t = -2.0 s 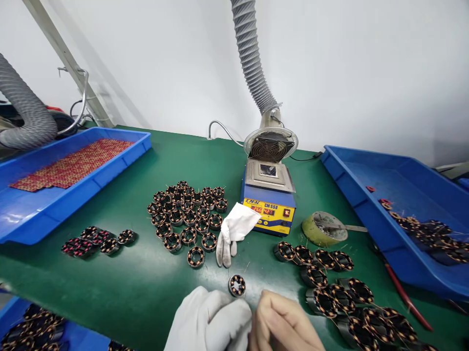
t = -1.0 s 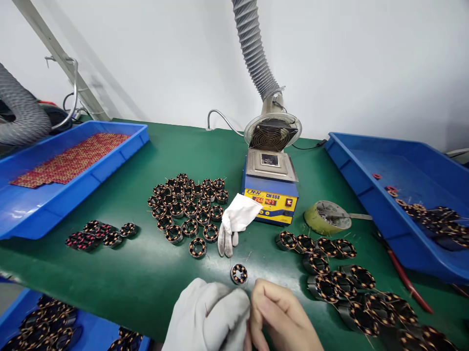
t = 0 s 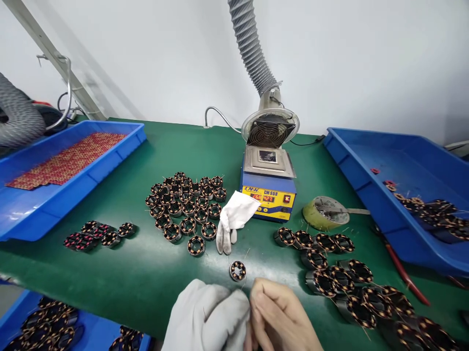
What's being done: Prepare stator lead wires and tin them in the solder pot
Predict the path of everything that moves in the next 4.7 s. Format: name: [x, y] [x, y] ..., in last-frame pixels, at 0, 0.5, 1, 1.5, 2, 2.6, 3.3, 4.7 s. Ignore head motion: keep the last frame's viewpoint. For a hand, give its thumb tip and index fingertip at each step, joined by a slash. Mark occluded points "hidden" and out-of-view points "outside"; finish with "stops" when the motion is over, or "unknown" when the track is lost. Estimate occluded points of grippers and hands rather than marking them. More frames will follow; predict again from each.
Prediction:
stator with red windings: [217, 321] [215, 315] [229, 296] [230, 302] [222, 311] [216, 314] [219, 323] [221, 321]
left hand: [235, 302]/[244, 301] [236, 303]/[248, 315] [241, 320]/[242, 272] [244, 321]/[249, 283] [238, 304]/[248, 312] [231, 298]/[243, 311] [232, 296]/[242, 309] [230, 292]/[243, 301]
right hand: [258, 287]/[260, 337] [263, 290]/[259, 308] [254, 282]/[244, 299] [254, 284]/[255, 307] [255, 285]/[259, 313] [251, 300]/[243, 312] [251, 296]/[247, 313] [265, 290]/[263, 324]

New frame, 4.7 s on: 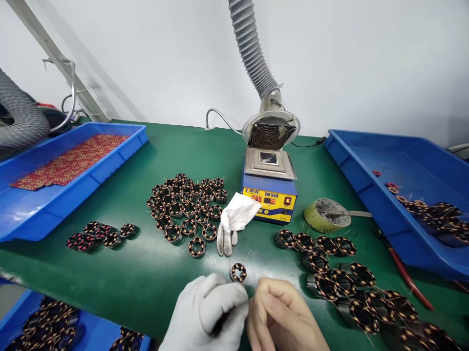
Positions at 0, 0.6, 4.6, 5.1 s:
stator with red windings: [221, 323] [224, 333] hidden hidden
stator with copper windings: [111, 240] [111, 240] [111, 240] [126, 261]
left hand: [230, 293]/[243, 303] [235, 297]/[243, 306] [153, 283]/[156, 271] [134, 262]/[129, 261]

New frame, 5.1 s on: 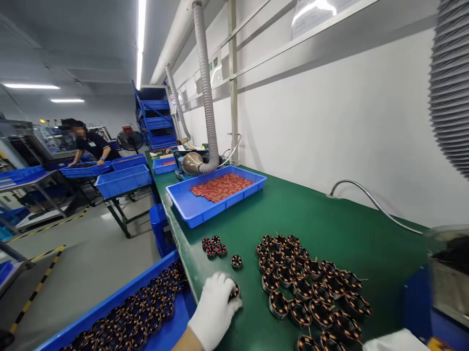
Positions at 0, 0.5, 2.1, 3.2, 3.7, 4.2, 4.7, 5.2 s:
stator with copper windings: [232, 291] outside outside outside outside outside outside outside
left hand: [238, 299]/[237, 294] outside outside outside outside outside outside outside

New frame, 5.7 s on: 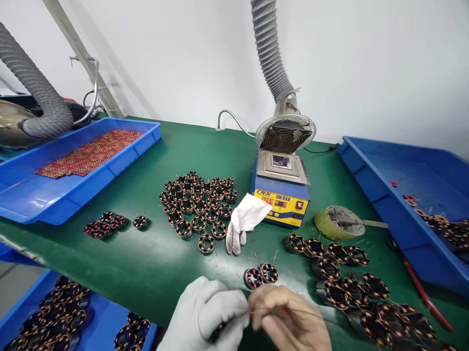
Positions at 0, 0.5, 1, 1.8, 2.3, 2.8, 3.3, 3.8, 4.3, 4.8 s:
stator with copper windings: [218, 331] [219, 332] [218, 316] [229, 304] [226, 304] [220, 315] [217, 320] [219, 324] [218, 317] [217, 308]
left hand: [238, 303]/[245, 314] [233, 300]/[241, 311] [234, 306]/[248, 319] [243, 320]/[248, 284] [239, 320]/[243, 301] [237, 296]/[248, 314] [234, 300]/[247, 313] [233, 295]/[246, 301] [235, 299]/[246, 302] [233, 302]/[245, 303]
right hand: [263, 308]/[255, 330] [265, 297]/[255, 330] [288, 282]/[280, 298] [250, 307]/[232, 307] [250, 295]/[246, 308] [268, 286]/[267, 321] [253, 302]/[245, 314] [254, 302]/[245, 312] [254, 304]/[247, 320] [252, 301]/[246, 323]

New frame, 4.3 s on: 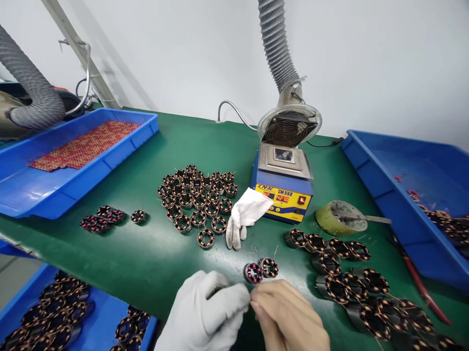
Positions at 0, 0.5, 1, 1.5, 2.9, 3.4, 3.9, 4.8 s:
stator with copper windings: [218, 314] [218, 305] [219, 310] [219, 309] [224, 295] [234, 299] [226, 303] [216, 315]
left hand: [236, 296]/[248, 299] [235, 299]/[247, 300] [234, 297]/[246, 299] [236, 300]/[245, 300] [236, 325]/[246, 273] unknown
right hand: [256, 301]/[249, 317] [254, 298]/[248, 319] [257, 296]/[253, 324] [256, 299]/[253, 329] [274, 280]/[271, 297] [252, 298]/[252, 303] [252, 287]/[250, 308] [253, 298]/[245, 308]

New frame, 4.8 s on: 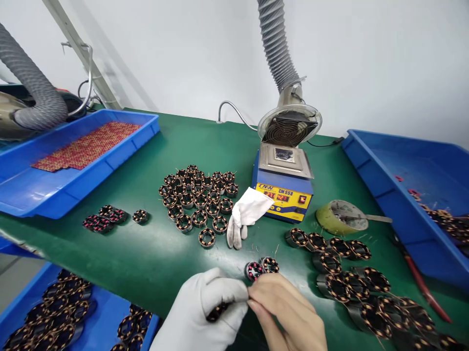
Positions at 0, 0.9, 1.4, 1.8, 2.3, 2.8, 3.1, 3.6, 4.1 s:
left hand: [240, 290]/[248, 303] [240, 292]/[246, 301] [247, 295]/[248, 300] [247, 297]/[248, 297] [245, 295]/[249, 300] [245, 297]/[250, 301] [245, 297]/[253, 309] [242, 296]/[251, 311] [237, 308]/[248, 314]
right hand: [254, 296]/[245, 305] [258, 298]/[253, 302] [264, 294]/[260, 324] [264, 287]/[265, 338] [257, 292]/[256, 326] [259, 289]/[257, 324] [256, 303]/[250, 309] [261, 306]/[256, 312] [301, 278]/[296, 300]

